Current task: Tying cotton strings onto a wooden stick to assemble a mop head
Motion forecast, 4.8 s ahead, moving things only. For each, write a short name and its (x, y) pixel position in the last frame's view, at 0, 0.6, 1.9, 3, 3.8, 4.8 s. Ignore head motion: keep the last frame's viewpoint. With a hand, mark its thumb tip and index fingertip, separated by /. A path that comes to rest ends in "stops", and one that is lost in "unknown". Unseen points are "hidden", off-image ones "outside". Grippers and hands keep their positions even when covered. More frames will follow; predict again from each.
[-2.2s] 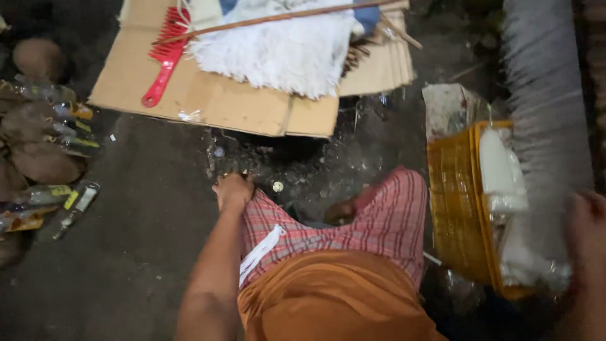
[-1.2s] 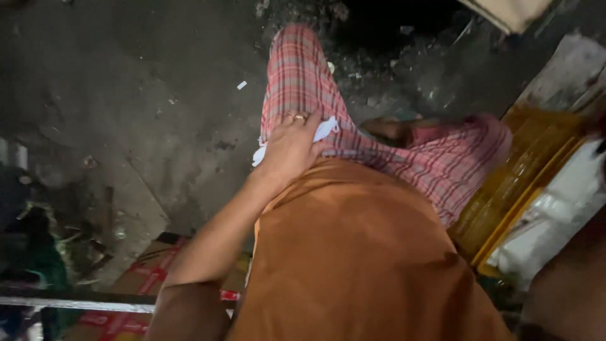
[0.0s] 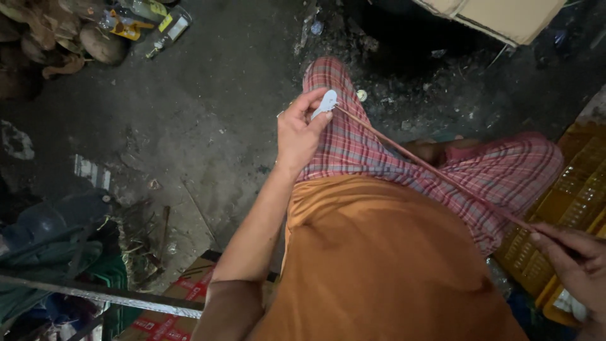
long wooden stick: (436, 171) (436, 170) (442, 153) outside (595, 119) (585, 86)
small bundle of white cotton strings: (324, 104) (325, 104) (339, 98) outside (570, 131) (587, 103)
left hand: (328, 113)/(326, 91) (329, 112)/(330, 91) (339, 107)/(337, 82) (389, 135)/(401, 133) (423, 103)/(397, 114) (592, 98)/(519, 90)
right hand: (534, 237)/(533, 224) (531, 235)/(534, 226) (516, 222)/(521, 215) outside outside (557, 95)/(564, 79)

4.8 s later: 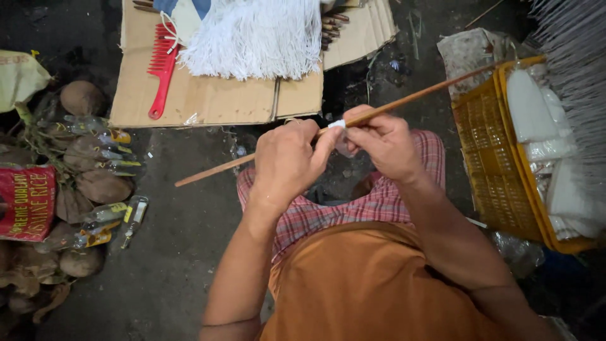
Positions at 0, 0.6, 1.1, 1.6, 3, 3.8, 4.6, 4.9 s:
long wooden stick: (343, 123) (343, 125) (343, 126) (341, 123) (342, 126) (330, 129) (326, 133) (340, 134)
small bundle of white cotton strings: (339, 134) (340, 136) (339, 141) (334, 138) (336, 142) (333, 141) (330, 143) (340, 145)
right hand: (344, 130)/(340, 122) (353, 129)/(346, 129) (357, 124)/(351, 130) (373, 114)/(367, 120) (353, 132)/(354, 129) (370, 123)/(366, 121) (376, 120)/(372, 124) (395, 133)/(387, 140)

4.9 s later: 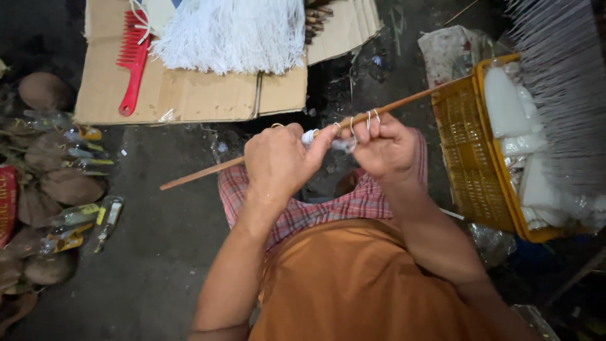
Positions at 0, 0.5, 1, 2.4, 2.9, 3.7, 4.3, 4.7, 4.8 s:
long wooden stick: (327, 130) (297, 136) (288, 134) (302, 115) (300, 121) (296, 118) (322, 122) (343, 115) (341, 112)
small bundle of white cotton strings: (327, 140) (329, 148) (315, 145) (317, 129) (312, 130) (307, 128) (321, 137) (316, 144) (316, 145)
left hand: (333, 132)/(297, 149) (313, 136)/(283, 147) (305, 131)/(281, 145) (308, 116)/(288, 132) (308, 121)/(290, 134) (304, 117)/(284, 134) (314, 128)/(292, 143) (312, 127)/(291, 148) (310, 126)/(290, 148)
right hand: (382, 129)/(375, 136) (424, 108)/(424, 108) (405, 108)/(399, 105) (355, 114)/(366, 87) (377, 96)/(380, 88) (353, 118)/(365, 86) (358, 99)/(353, 108) (324, 131)/(321, 125) (331, 126)/(325, 122)

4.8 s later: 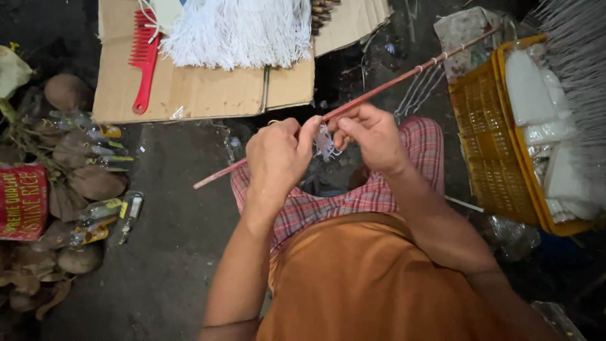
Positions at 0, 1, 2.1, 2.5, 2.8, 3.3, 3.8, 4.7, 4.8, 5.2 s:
left hand: (316, 121)/(298, 144) (317, 124)/(301, 146) (332, 131)/(298, 146) (332, 130)/(298, 146) (323, 128)/(306, 146) (318, 126)/(306, 146) (320, 124)/(302, 146) (318, 129)/(297, 149) (319, 128)/(296, 147) (321, 124)/(295, 147)
right hand: (339, 120)/(333, 116) (332, 127)/(327, 118) (351, 115)/(346, 121) (363, 109)/(360, 111) (344, 121)/(344, 120) (333, 133)/(331, 129) (342, 130)/(339, 129) (358, 117)/(353, 121) (361, 113)/(353, 118) (368, 109)/(362, 113)

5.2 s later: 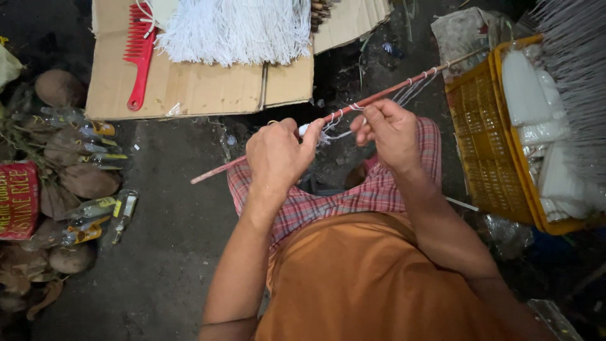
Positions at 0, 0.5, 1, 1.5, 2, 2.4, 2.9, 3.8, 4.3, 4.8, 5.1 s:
long wooden stick: (345, 111) (350, 110) (360, 109) (343, 109) (328, 88) (325, 98) (331, 105) (385, 88) (379, 90) stops
small bundle of white cotton strings: (319, 134) (325, 138) (337, 142) (327, 135) (310, 138) (299, 124) (310, 139) (322, 136) stops
left hand: (320, 122)/(294, 144) (326, 123)/(298, 146) (331, 124)/(302, 148) (316, 125)/(291, 139) (305, 106)/(279, 130) (306, 111)/(281, 134) (313, 118)/(291, 138) (316, 121)/(295, 143) stops
right hand: (367, 107)/(361, 111) (372, 111)/(366, 115) (395, 113)/(389, 115) (403, 107)/(397, 110) (374, 135)/(375, 143) (370, 126)/(371, 122) (360, 113)/(358, 97) (330, 126)/(330, 119) (339, 123)/(337, 116) (339, 124)/(341, 115) (345, 118)/(342, 113)

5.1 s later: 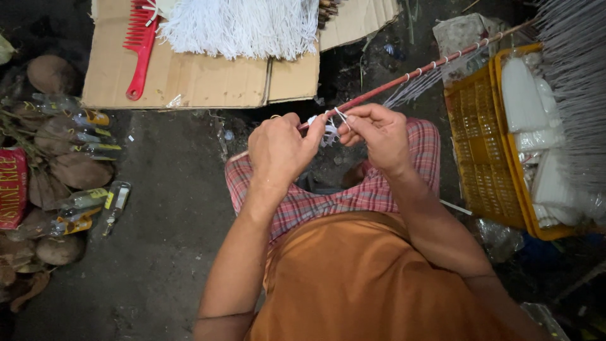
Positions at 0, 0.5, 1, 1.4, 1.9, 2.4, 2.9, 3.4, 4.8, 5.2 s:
long wooden stick: (383, 87) (384, 92) (385, 92) (387, 92) (386, 88) (381, 91) (400, 95) (395, 95) (377, 77) (378, 90)
small bundle of white cotton strings: (327, 130) (322, 127) (324, 136) (324, 136) (327, 133) (329, 132) (338, 134) (345, 140) (309, 122) (311, 126)
left hand: (326, 120)/(300, 139) (326, 121)/(300, 140) (317, 121)/(303, 141) (320, 121)/(303, 141) (317, 121)/(299, 140) (321, 121)/(297, 140) (339, 122)/(309, 141) (334, 123)/(305, 139) (318, 109)/(292, 129) (322, 120)/(300, 135)
right hand: (349, 116)/(346, 111) (332, 129)/(335, 111) (330, 129)/(330, 123) (332, 129)/(330, 122) (350, 117)/(347, 113) (366, 104)/(362, 106) (386, 119)/(381, 125) (415, 110)/(409, 109) (368, 119)/(373, 101) (361, 118)/(357, 108)

